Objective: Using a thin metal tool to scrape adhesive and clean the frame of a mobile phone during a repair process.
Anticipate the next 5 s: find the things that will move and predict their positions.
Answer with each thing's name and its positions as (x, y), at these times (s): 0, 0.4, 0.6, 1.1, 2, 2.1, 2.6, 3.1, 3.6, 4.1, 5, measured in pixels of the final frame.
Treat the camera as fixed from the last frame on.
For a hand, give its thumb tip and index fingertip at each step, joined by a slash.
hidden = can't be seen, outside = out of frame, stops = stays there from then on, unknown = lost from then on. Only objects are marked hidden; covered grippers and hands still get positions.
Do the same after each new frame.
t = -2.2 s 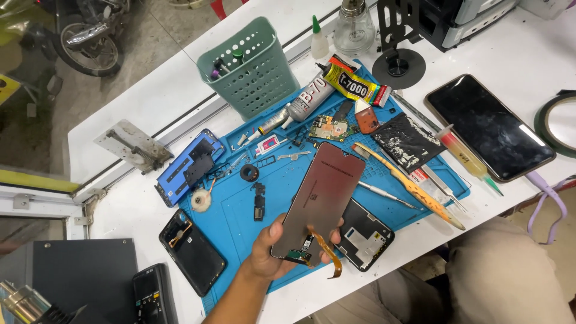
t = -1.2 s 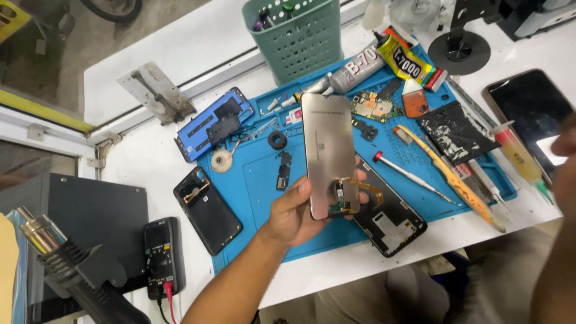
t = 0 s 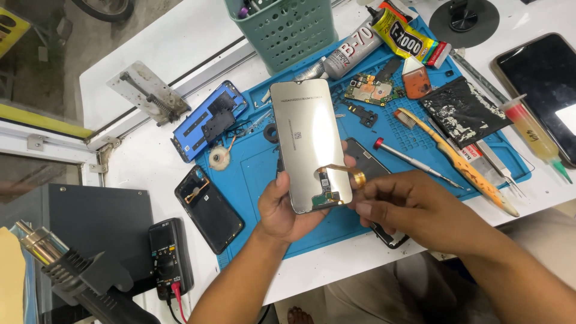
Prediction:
phone display panel with orange flex cable: (311, 145) (313, 150) (312, 150) (330, 156) (333, 157) (331, 156) (334, 155) (330, 153) (330, 154) (333, 158) (340, 157)
left hand: (286, 177)/(337, 140) (293, 185)/(335, 138) (297, 190)/(337, 138) (319, 204)/(353, 164) (317, 201)/(352, 177) (313, 198)/(352, 169) (306, 190)/(349, 159) (302, 188)/(344, 152) (298, 188)/(354, 159) (304, 202)/(358, 163) (315, 191)/(363, 163)
right hand: (357, 206)/(357, 222) (356, 205)/(357, 217) (352, 206)/(353, 218) (358, 200)/(356, 174) (366, 200)/(357, 191) (367, 199)/(358, 191) (367, 203)/(355, 189) (365, 212)/(360, 187) (362, 230)/(349, 215) (360, 225)/(350, 212) (363, 208)/(361, 203)

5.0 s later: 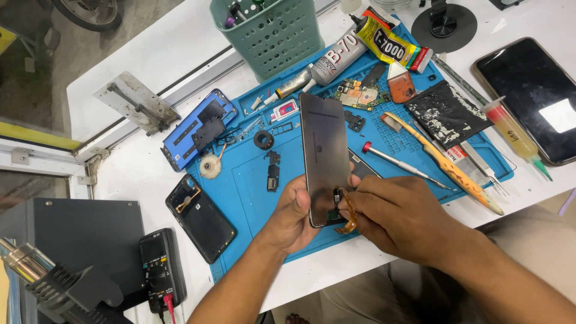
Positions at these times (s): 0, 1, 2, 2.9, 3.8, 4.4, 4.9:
phone display panel with orange flex cable: (325, 160) (272, 147) (356, 130) (189, 192) (202, 216) stops
black phone frame: (364, 174) (364, 174) (364, 174) (364, 174) (341, 213) (349, 178) (313, 189)
left hand: (302, 195)/(349, 165) (280, 182)/(299, 142) (329, 193)/(335, 174) (375, 264)/(353, 260) (335, 224)/(323, 233) (304, 181)/(293, 158) (327, 202)/(331, 153)
right hand: (351, 209)/(348, 205) (365, 220)/(380, 172) (375, 209)/(366, 145) (221, 229)/(227, 207) (319, 173)/(317, 154) (349, 217)/(368, 170) (322, 231)/(338, 161)

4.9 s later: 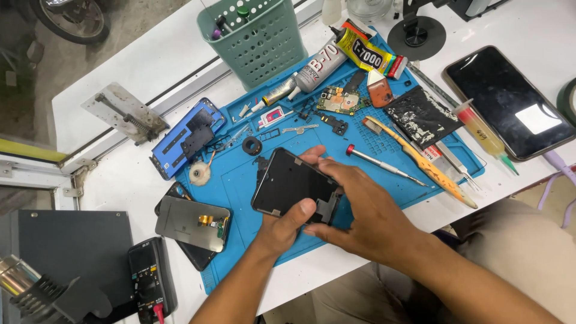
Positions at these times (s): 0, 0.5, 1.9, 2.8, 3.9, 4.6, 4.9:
black phone frame: (297, 189) (297, 202) (310, 203) (311, 204) (317, 216) (326, 220) (315, 206)
thin metal tweezers: (456, 163) hidden (487, 156) (443, 149) (418, 228) (402, 256) (399, 252)
left hand: (312, 202)/(315, 157) (334, 222)/(304, 165) (342, 232)/(305, 164) (348, 232)/(309, 175) (350, 223)/(321, 185) (358, 225)/(329, 194) (352, 221)/(313, 178)
right hand: (310, 232)/(322, 164) (411, 164)/(400, 152) (507, 170)/(501, 161) (407, 187)/(415, 173) (377, 214)/(387, 218) (371, 225)/(383, 233) (369, 223)/(382, 231)

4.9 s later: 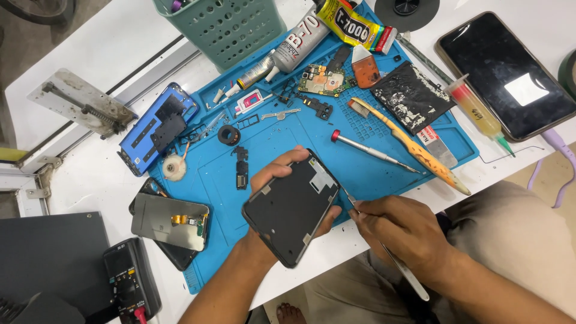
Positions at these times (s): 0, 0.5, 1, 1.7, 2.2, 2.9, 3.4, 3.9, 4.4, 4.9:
black phone frame: (291, 208) (291, 208) (279, 191) (288, 204) (285, 197) (282, 194) (297, 216) (283, 196) stops
thin metal tweezers: (388, 248) (398, 243) (385, 234) (396, 240) (395, 237) (398, 235) (404, 238) (389, 236) (371, 209) (392, 234)
left hand: (336, 216)/(291, 171) (335, 212)/(290, 170) (323, 203)/(281, 161) (333, 212)/(290, 166) (329, 204)/(287, 162) (325, 205)/(284, 161) (337, 214)/(300, 177) (325, 205)/(285, 164) stops
right hand: (355, 217)/(370, 225) (360, 216)/(370, 222) (352, 209)/(362, 216) (362, 218)/(372, 224) (359, 213)/(369, 218) (361, 217)/(368, 217) (363, 223)/(372, 223) (355, 214)/(363, 217) (341, 190)/(348, 192) (358, 214)/(365, 215)

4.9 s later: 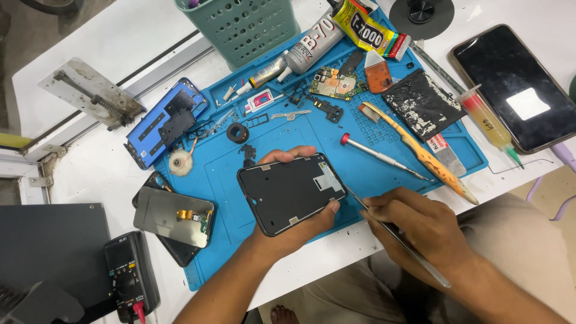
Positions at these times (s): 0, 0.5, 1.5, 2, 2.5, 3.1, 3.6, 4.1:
thin metal tweezers: (400, 238) (367, 200) (405, 217) (396, 213) (401, 216) (404, 219) (404, 215) (394, 211)
left hand: (333, 205)/(294, 162) (332, 205)/(294, 162) (339, 215)/(302, 165) stops
right hand: (365, 217)/(372, 219) (343, 185)/(346, 182) (365, 200)/(377, 203) (360, 196)/(374, 201) (362, 199)/(377, 204) (364, 200)/(379, 205) (364, 200)/(378, 205) (359, 194)/(370, 195)

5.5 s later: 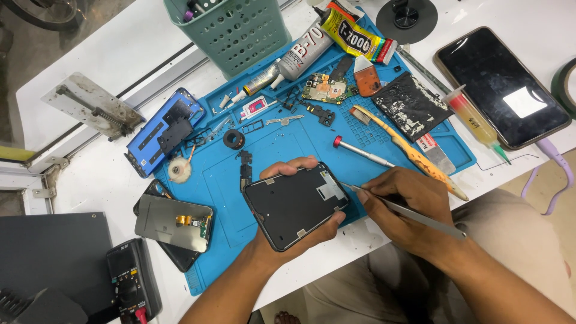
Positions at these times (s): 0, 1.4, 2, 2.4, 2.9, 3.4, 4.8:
thin metal tweezers: (405, 211) (391, 206) (397, 211) (406, 219) (390, 209) (402, 218) (397, 217)
right hand: (361, 193)/(373, 198) (351, 182)/(366, 196) (356, 187)/(370, 202) (362, 195)/(372, 210) (349, 184)/(362, 197) (357, 192)/(370, 206) (356, 192)/(369, 203)

